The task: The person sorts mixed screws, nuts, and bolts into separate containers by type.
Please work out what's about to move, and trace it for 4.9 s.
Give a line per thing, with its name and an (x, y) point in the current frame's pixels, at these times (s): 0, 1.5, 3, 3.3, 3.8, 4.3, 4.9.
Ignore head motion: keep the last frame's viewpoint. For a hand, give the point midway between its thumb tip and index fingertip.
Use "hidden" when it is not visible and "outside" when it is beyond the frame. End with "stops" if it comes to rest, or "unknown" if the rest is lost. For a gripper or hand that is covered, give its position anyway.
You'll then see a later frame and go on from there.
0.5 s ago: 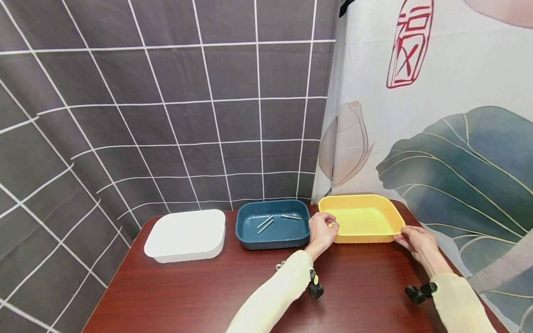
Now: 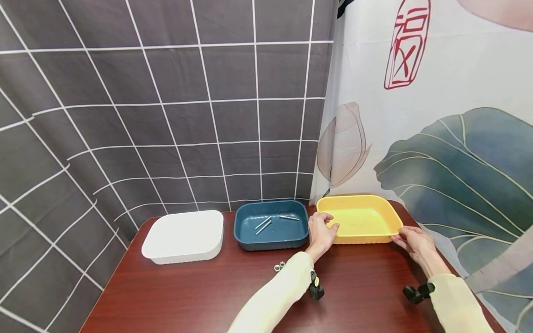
left hand: (340, 223) (308, 241) (282, 264) (282, 267) (283, 270) stops

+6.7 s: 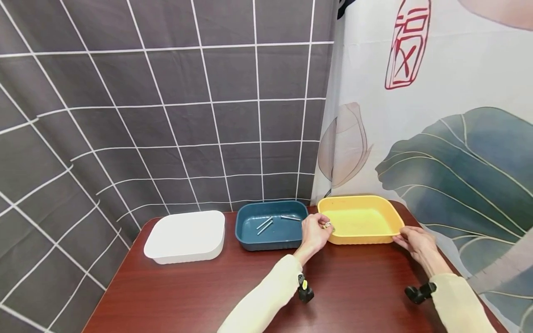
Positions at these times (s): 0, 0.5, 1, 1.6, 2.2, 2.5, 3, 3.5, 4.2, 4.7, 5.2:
left hand: (335, 226) (343, 224) (344, 226) (339, 223) (324, 225) (316, 230) (306, 241) (296, 251) (287, 260) (285, 262) (286, 265)

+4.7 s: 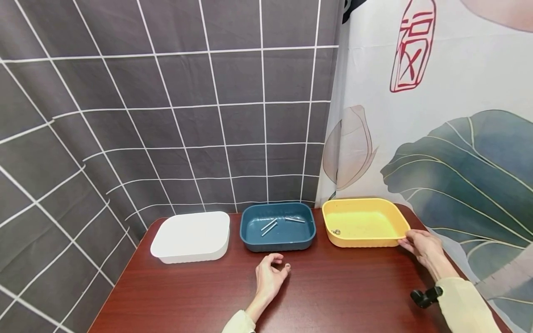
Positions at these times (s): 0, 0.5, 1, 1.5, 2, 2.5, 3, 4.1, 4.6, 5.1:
small silver hex nut: (287, 266) (287, 266) (287, 266) (288, 266) (288, 268) (299, 262) (312, 248) (332, 227) (336, 228) (338, 227)
left hand: (289, 264) (290, 267) (293, 270) (293, 268) (294, 270) (305, 264) (320, 249) (341, 228) (347, 227) (347, 228)

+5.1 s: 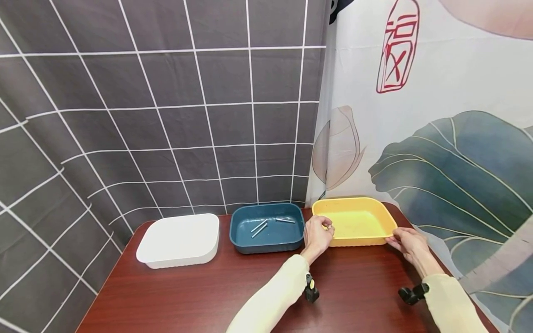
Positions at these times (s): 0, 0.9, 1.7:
left hand: (337, 227) (334, 228) (302, 238)

